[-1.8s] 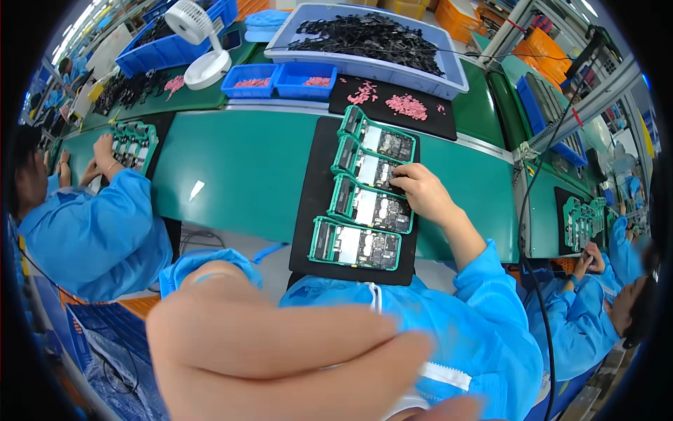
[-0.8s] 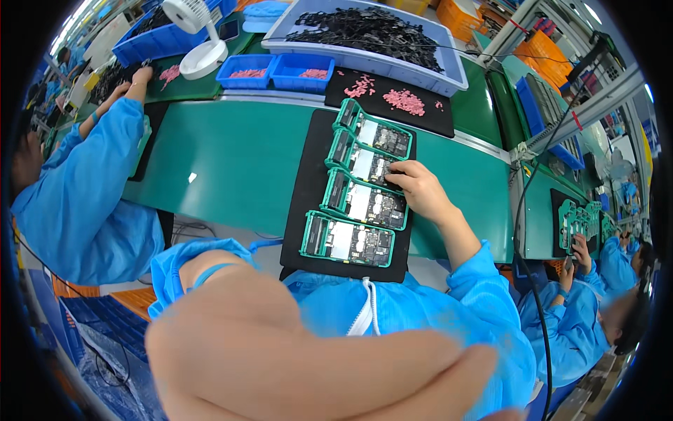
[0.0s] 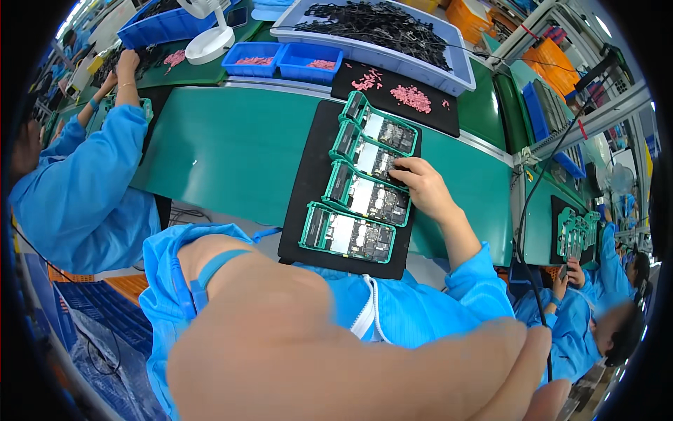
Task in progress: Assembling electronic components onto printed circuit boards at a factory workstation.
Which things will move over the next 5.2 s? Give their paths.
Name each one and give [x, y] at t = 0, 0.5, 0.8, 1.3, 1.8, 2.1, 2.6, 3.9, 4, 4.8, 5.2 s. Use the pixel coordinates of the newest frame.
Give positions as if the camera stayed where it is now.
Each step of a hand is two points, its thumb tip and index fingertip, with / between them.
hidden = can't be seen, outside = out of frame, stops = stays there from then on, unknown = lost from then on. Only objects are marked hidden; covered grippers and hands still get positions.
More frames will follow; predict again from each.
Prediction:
black tray with four green circuit board housings: [357, 187] [357, 187] [357, 187] [357, 187] [357, 187] [357, 187] [363, 184] [493, 207] [496, 206] [511, 204] [511, 204]
left hand: outside [417, 405]/outside [308, 268]/[352, 294] [264, 159]/[271, 160] [262, 159]/[270, 159] [263, 158]/[271, 159] [265, 156]/[271, 157] [253, 158]/[260, 159] [253, 159]/[260, 160] [247, 196]/[254, 169] [376, 126]/[381, 117]
right hand: [411, 181]/[395, 171] [410, 180]/[396, 170] [415, 181]/[402, 171] [409, 187]/[397, 176] [418, 167]/[406, 161] [407, 184]/[396, 176] [407, 136]/[416, 144] [530, 241]/[537, 253] [529, 240]/[537, 251] [410, 107]/[410, 102] [423, 118]/[420, 115]

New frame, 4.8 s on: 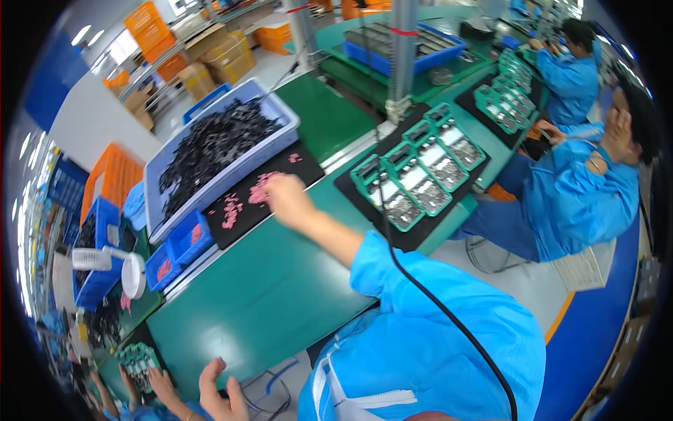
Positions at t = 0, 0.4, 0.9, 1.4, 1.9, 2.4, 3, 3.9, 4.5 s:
black tray with four green circuit board housings: [140, 366] [140, 366] [140, 366] [140, 366] [140, 366] [199, 335] [217, 328] [298, 297] [299, 295]
left hand: [230, 378]/[218, 362] [240, 281]/[236, 274] [264, 206]/[264, 206] [267, 204]/[266, 203] [268, 291]/[265, 290] [159, 345]/[159, 346] [186, 356]/[189, 357] [343, 355]/[342, 350] [342, 373]/[344, 371]
right hand: [273, 198]/[269, 196] [295, 186]/[290, 187] [298, 185]/[293, 184] [290, 188]/[291, 186] [295, 182]/[299, 179] [297, 178]/[300, 176] [258, 293]/[261, 293] [297, 211]/[297, 209] [306, 213]/[301, 212]

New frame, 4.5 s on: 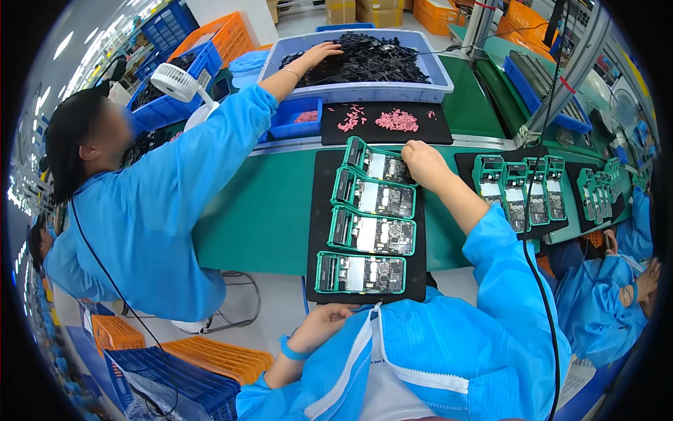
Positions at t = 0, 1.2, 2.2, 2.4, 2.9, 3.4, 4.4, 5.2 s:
left hand: [353, 321]/[354, 320] [390, 191]/[387, 190] [390, 192]/[389, 192] [390, 191]/[389, 190] [389, 192]/[387, 191] [389, 188]/[387, 188] [404, 199]/[399, 196] [413, 198]/[412, 196]
right hand: [412, 163]/[410, 159] [417, 159]/[413, 154] [417, 158]/[413, 154] [417, 157]/[413, 154] [419, 160]/[416, 156] [418, 158]/[414, 155] [430, 122]/[427, 117] [452, 86]/[458, 89]

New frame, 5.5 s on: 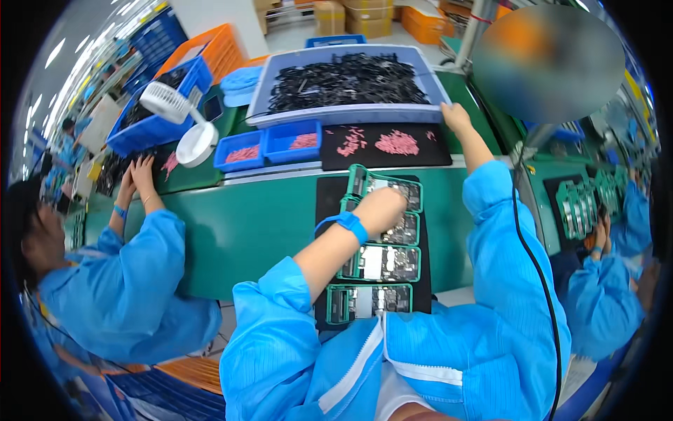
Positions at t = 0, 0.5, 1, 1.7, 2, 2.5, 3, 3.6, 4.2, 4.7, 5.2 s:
large pale blue bin of black plastic parts: [349, 86] [350, 85] [349, 86] [342, 84] [354, 87] [354, 87] [354, 87] [354, 87] [354, 87] [323, 87] [321, 87]
left hand: [398, 212]/[394, 211] [399, 219]/[396, 219] [413, 227]/[408, 225] [404, 223]/[402, 221] [399, 218]/[395, 218] [397, 217]/[392, 218] [394, 217]/[392, 217] [394, 217]/[392, 216] [398, 222]/[395, 222] [405, 229]/[400, 228] [397, 224]/[394, 221]
right hand: [441, 102]/[450, 110] [441, 105]/[450, 106] [444, 103]/[445, 95] [435, 102]/[443, 95] [444, 152]/[449, 138] [440, 178]/[441, 167] [439, 179]/[440, 168] [438, 179]/[440, 168] [446, 139]/[456, 128] [416, 101]/[417, 101] [447, 162]/[445, 155]

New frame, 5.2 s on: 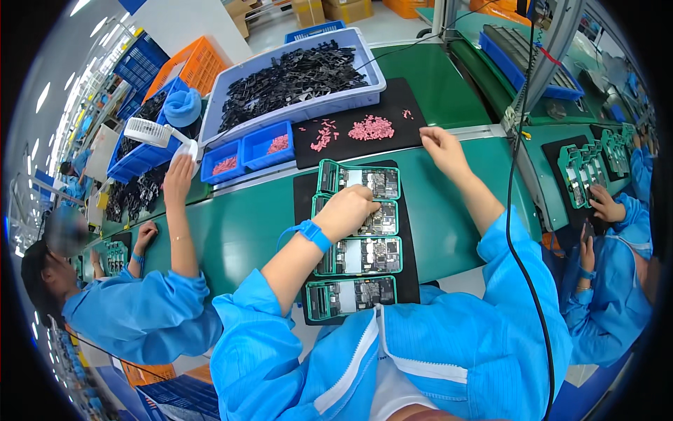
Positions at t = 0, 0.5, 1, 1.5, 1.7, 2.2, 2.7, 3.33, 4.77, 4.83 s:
left hand: [373, 211]/[371, 208] [301, 229]/[293, 206] [306, 264]/[299, 240] [271, 158]/[270, 152] [303, 141]/[303, 139] [307, 131]/[305, 137] [310, 142]/[309, 143] [306, 143]/[307, 144] [371, 186]/[370, 184] [371, 186]/[371, 184]
right hand: [422, 138]/[420, 129] [412, 179]/[409, 169] [348, 141]/[349, 138] [346, 136]/[346, 134] [350, 139]/[353, 134] [422, 174]/[426, 174] [414, 186]/[417, 184] [410, 187]/[410, 187] [412, 182]/[412, 181] [412, 182]/[412, 181]

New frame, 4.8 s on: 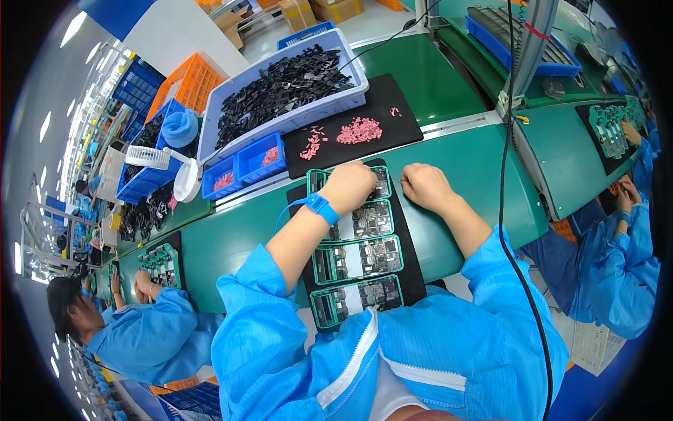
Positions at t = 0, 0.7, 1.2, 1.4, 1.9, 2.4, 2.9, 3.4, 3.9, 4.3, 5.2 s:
black tray with four green circuit board housings: [353, 242] [353, 242] [353, 242] [353, 242] [353, 242] [353, 242] [353, 242] [364, 239] [396, 222] [517, 185] [527, 167]
left hand: [365, 190]/[366, 188] [371, 198]/[371, 192] [297, 217]/[300, 204] [285, 246]/[286, 237] [283, 250]/[284, 243] [284, 251]/[285, 245] [283, 251]/[283, 244] [284, 249]/[284, 243] [275, 249]/[276, 243] [273, 253]/[273, 247] [275, 258]/[275, 250]
right hand: [407, 182]/[408, 180] [395, 200]/[397, 197] [385, 219]/[387, 217] [386, 222]/[387, 221] [384, 219]/[389, 218] [387, 219]/[387, 218] [405, 226]/[382, 225] [379, 176]/[399, 164] [449, 173]/[455, 166] [562, 177]/[566, 174] [582, 174]/[585, 176]

